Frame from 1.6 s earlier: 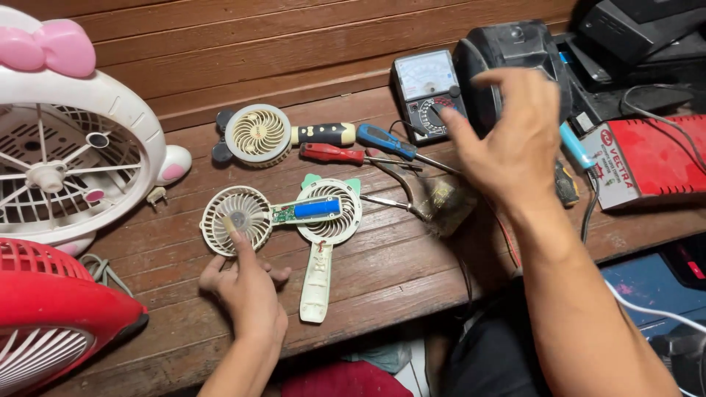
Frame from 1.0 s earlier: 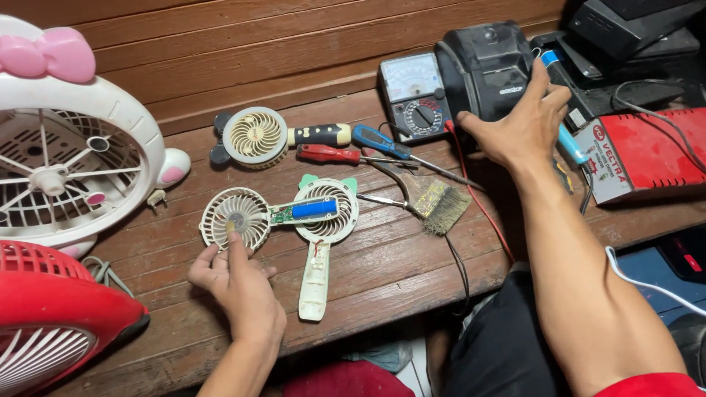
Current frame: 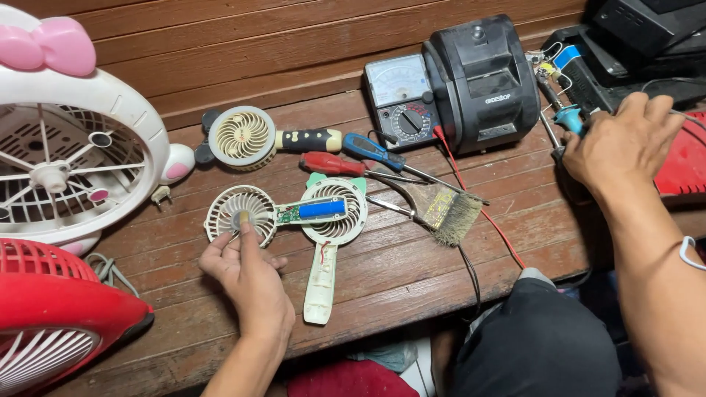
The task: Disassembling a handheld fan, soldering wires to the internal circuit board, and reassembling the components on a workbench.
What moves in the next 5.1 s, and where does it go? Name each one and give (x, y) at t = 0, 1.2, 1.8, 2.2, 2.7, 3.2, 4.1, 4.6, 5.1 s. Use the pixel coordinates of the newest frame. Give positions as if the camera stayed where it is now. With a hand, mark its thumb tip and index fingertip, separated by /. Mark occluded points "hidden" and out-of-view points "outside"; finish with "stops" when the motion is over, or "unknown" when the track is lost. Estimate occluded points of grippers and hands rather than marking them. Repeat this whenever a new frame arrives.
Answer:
black plastic flashlight housing: (481, 84) (481, 84) (479, 75) (515, 81) (527, 72) (526, 76) (492, 84) (551, 79) (537, 81)
turquoise soldering iron: (569, 117) (335, 239) (284, 224) (245, 218) (214, 208) (210, 208) (218, 209) (220, 210) (226, 207)
left hand: (241, 223)/(231, 239) (362, 241)/(374, 213) (298, 220)/(334, 213) (259, 212)/(298, 205) (223, 205)/(268, 206) (220, 204)/(264, 204) (228, 206)/(270, 208) (229, 205)/(272, 209) (242, 205)/(276, 208)
right hand: (570, 139)/(592, 132) (364, 255)/(370, 241) (450, 124)/(538, 66) (501, 115)/(580, 65) (522, 105)/(589, 63) (553, 97)/(612, 63) (479, 122)/(546, 59) (530, 112)/(622, 57) (515, 102)/(588, 60)

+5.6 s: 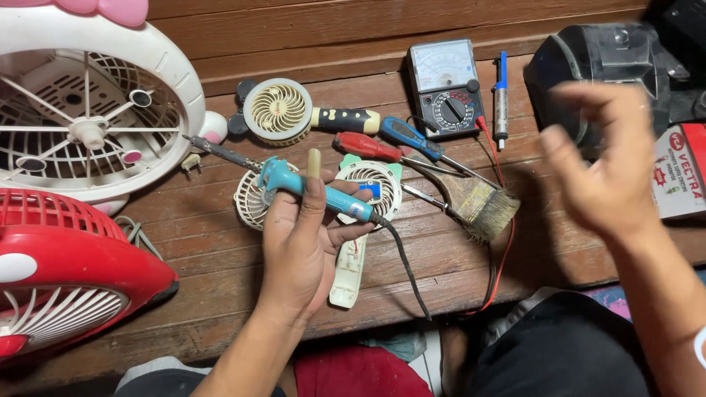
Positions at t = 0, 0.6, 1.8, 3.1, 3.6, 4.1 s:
turquoise soldering iron: (278, 176) (200, 144) (240, 136) (212, 165) (209, 163) (227, 158)
left hand: (314, 178)/(329, 178) (243, 152)/(243, 153) (295, 159)/(286, 157) (246, 168)/(266, 192) (241, 163)/(263, 190) (258, 159)/(268, 149)
right hand: (550, 133)/(562, 94) (589, 245)/(591, 253) (445, 170)/(459, 147) (423, 289)/(427, 278) (441, 273)/(442, 281) (433, 258)/(432, 260)

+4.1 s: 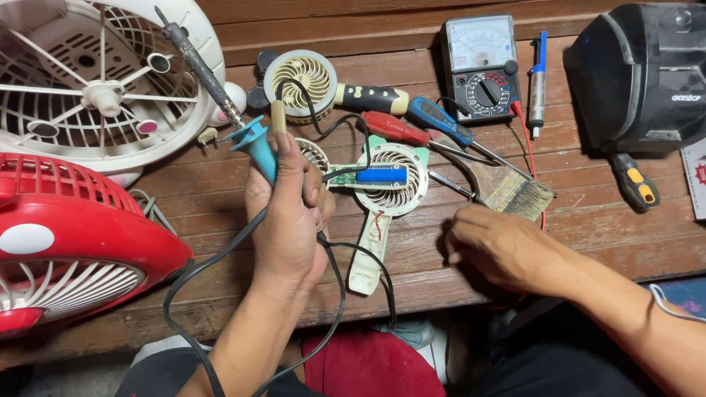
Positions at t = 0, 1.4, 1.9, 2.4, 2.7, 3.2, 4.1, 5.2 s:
turquoise soldering iron: (254, 137) (194, 135) (206, 130) (231, 121) (291, 42) outside (539, 66) (516, 129)
left hand: (287, 139)/(297, 129) (223, 122)/(239, 122) (234, 119)/(250, 108) (252, 96)/(283, 127) outside/(360, 50) outside/(423, 1) (594, 200)/(556, 114) (566, 183)/(526, 168)
right hand: (457, 253)/(456, 255) outside/(494, 396) outside/(487, 394) outside (548, 374)/(482, 273) (596, 305)/(600, 232) outside outside

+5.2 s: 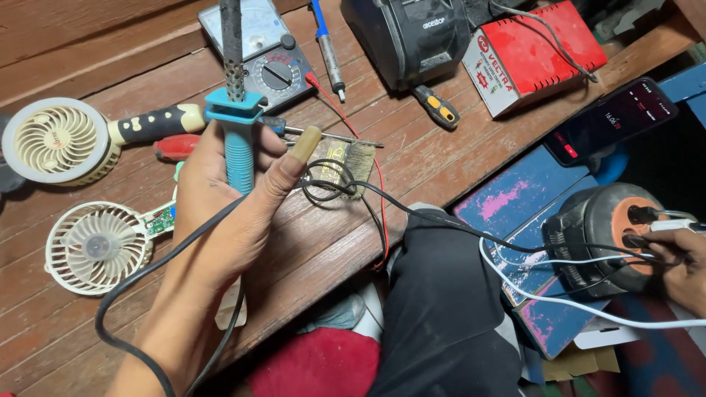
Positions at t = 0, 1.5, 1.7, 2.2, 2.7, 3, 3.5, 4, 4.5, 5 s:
turquoise soldering iron: (235, 115) (86, 112) (91, 163) (208, 132) (272, 9) (255, 8) outside outside outside outside
analog multimeter: (260, 53) (260, 53) (260, 53) (260, 53) (253, 45) (247, 45) (218, 3) outside (143, 15) (139, 25)
left hand: (308, 148)/(277, 145) (186, 152)/(172, 149) (162, 208)/(207, 173) (241, 224)/(223, 164) (180, 231)/(175, 197) (184, 232)/(175, 201) (180, 223)/(172, 197) (175, 218)/(173, 197) stops
right hand: (655, 242)/(645, 237) (567, 269)/(553, 238) (301, 306)/(297, 256) (260, 183)/(252, 165) (240, 68)/(293, 29) (230, 84)/(272, 40) (195, 51)/outside (107, 35)/outside (116, 53)/outside (134, 24)/outside

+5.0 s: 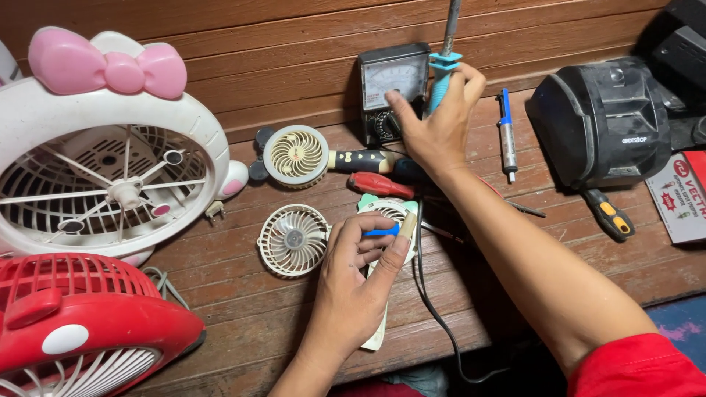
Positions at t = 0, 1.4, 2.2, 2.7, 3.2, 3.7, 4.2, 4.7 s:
turquoise soldering iron: (443, 66) (505, 141) (505, 117) (506, 146) (502, 144) (497, 147) stops
blue and silver desoldering pump: (506, 135) (506, 135) (503, 113) (497, 113) stops
left hand: (400, 240)/(392, 225) (402, 245)/(396, 230) (406, 246)/(399, 232) (407, 248)/(401, 231) (381, 231)/(375, 214) (317, 199)/(319, 192) (370, 231)/(370, 228) (366, 268)/(371, 239)
right hand: (390, 92)/(438, 76) (493, 159)/(519, 150) (485, 126)/(503, 129) (502, 155)/(517, 151) (494, 156)/(523, 148) (417, 213)/(421, 171) (374, 242)/(366, 210) (391, 305)/(407, 281)

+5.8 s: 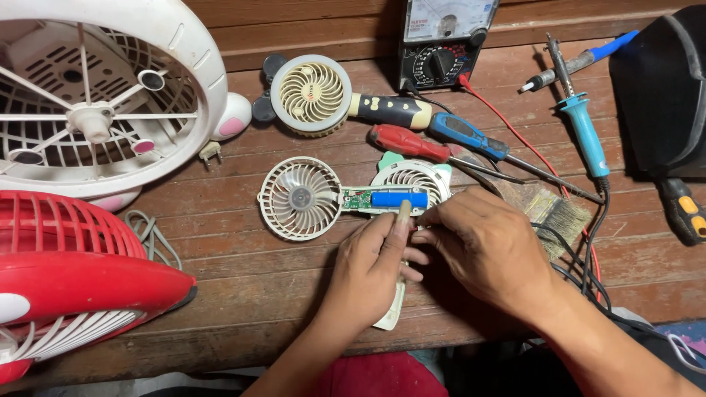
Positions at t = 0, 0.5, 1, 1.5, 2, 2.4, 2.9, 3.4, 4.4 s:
white fan half with blue battery: (342, 200) (342, 200) (342, 200) (342, 200) (342, 200) (342, 200) (342, 200) (342, 200) (327, 204)
white fan shell with green ears: (404, 232) (404, 229) (404, 226) (403, 230) (399, 230) (398, 234) (399, 237) (402, 236) (391, 246)
left hand: (407, 220)/(417, 241) (403, 234)/(406, 248) (399, 227)/(396, 244) (397, 216)/(404, 244) (400, 223)/(406, 243) (393, 222)/(409, 240) (408, 229)/(410, 241) (409, 231)/(414, 239) (335, 217)/(340, 218)
right hand: (418, 228)/(435, 229) (417, 250)/(432, 253) (417, 230)/(422, 237) (405, 232)/(409, 234) (431, 221)/(429, 217) (424, 236)/(416, 220) (419, 237)/(416, 222) (420, 243)/(421, 228) (395, 198)/(396, 193)

